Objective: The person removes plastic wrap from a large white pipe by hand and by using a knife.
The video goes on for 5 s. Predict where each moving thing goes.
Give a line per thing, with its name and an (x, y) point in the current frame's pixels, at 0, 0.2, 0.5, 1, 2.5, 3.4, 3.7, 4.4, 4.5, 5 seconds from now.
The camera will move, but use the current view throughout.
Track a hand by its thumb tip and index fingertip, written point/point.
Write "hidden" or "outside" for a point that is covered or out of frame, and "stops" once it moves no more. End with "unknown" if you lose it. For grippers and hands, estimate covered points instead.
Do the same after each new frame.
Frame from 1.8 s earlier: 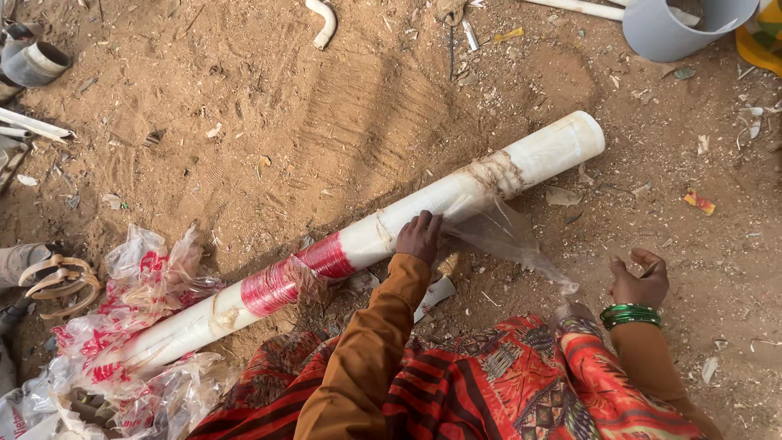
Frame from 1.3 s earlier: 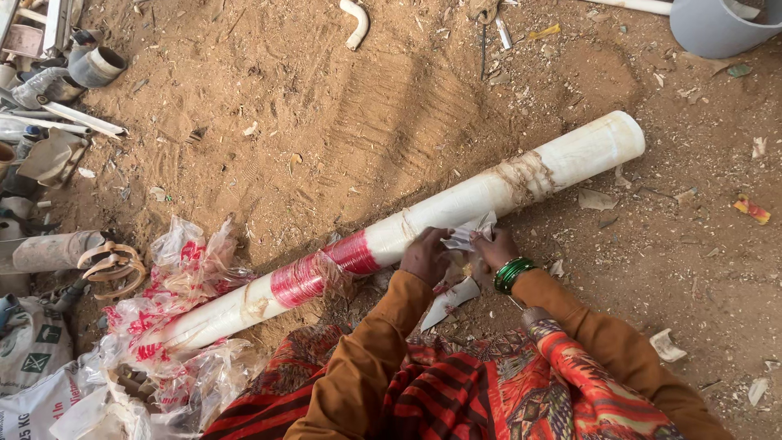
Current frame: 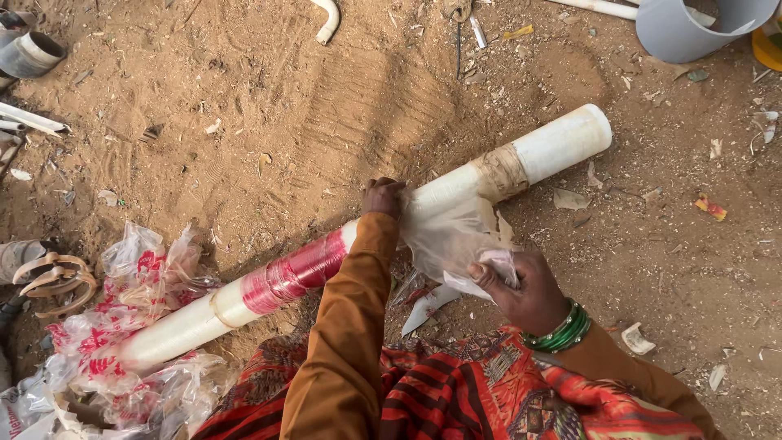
large white pipe with red band: (364, 237) (372, 231) (367, 237) (373, 227) (375, 231) (366, 236) (373, 238) (364, 222) (367, 223) (348, 216)
clear plastic wrap: (458, 244) (465, 215) (471, 202) (474, 182) (451, 234) (455, 253) (460, 254) (454, 250) (454, 258) (444, 255)
left hand: (400, 195)/(405, 182) (426, 222)/(413, 204) (443, 220)/(426, 196) (437, 219)/(431, 210) (453, 281)/(462, 262) (374, 193)/(373, 177) (416, 258)/(408, 229) (397, 226)/(392, 200) (400, 235)/(395, 204) (380, 192)/(382, 167)
right hand: (474, 267)/(487, 276) (503, 228)/(525, 201) (485, 235)/(472, 201) (487, 186)/(496, 180) (452, 219)/(470, 218) (467, 249)/(473, 242) (468, 243)/(471, 235) (469, 247)/(475, 244) (470, 259)/(476, 252) (481, 281)/(486, 277)

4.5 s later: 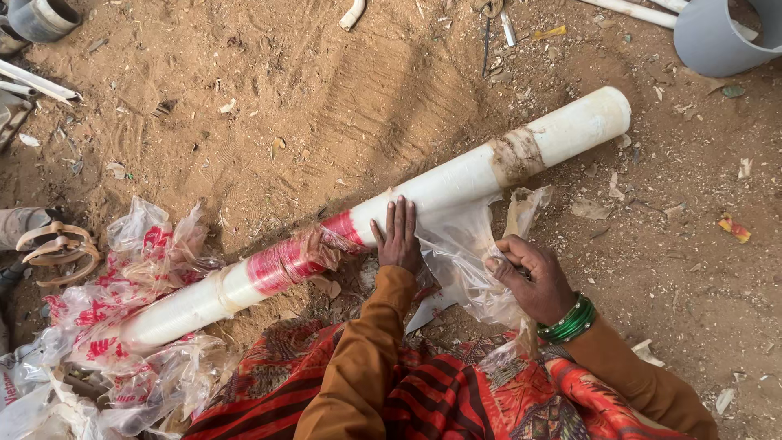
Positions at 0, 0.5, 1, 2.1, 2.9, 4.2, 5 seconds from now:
large white pipe with red band: (379, 219) (360, 210) (368, 213) (363, 217) (352, 219) (363, 221) (369, 216)
clear plastic wrap: (470, 260) (462, 258) (441, 220) (460, 233) (456, 204) (447, 206) (426, 198)
left hand: (411, 233)/(409, 202) (394, 188)/(398, 163) (425, 236)/(429, 223) (439, 254)/(441, 210) (437, 229)/(433, 207) (437, 227)/(433, 206) (425, 219)/(427, 201)
right hand: (488, 264)/(493, 257) (498, 287)/(504, 283) (465, 212)/(473, 236) (459, 232)/(459, 233) (464, 205)/(469, 233) (445, 213)/(447, 188) (437, 208)/(429, 194)

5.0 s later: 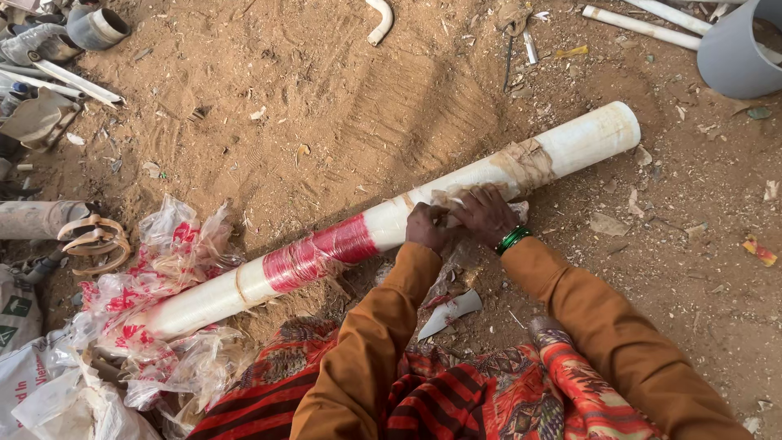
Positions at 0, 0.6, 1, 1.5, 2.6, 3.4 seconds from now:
large white pipe with red band: (393, 221) (408, 236) (397, 225) (405, 234) (397, 226) (400, 245)
clear plastic wrap: (450, 208) (451, 205) (456, 241) (463, 210) (452, 243) (473, 233)
left hand: (448, 228)/(450, 211) (443, 248)/(425, 220) (437, 232)/(422, 193) (441, 243)/(443, 215) (405, 232)/(404, 205) (465, 253)/(455, 226)
right hand: (461, 218)/(454, 204) (467, 202)/(453, 193) (476, 252)/(460, 244) (467, 220)/(483, 185) (459, 257)/(459, 243) (476, 225)/(473, 208)

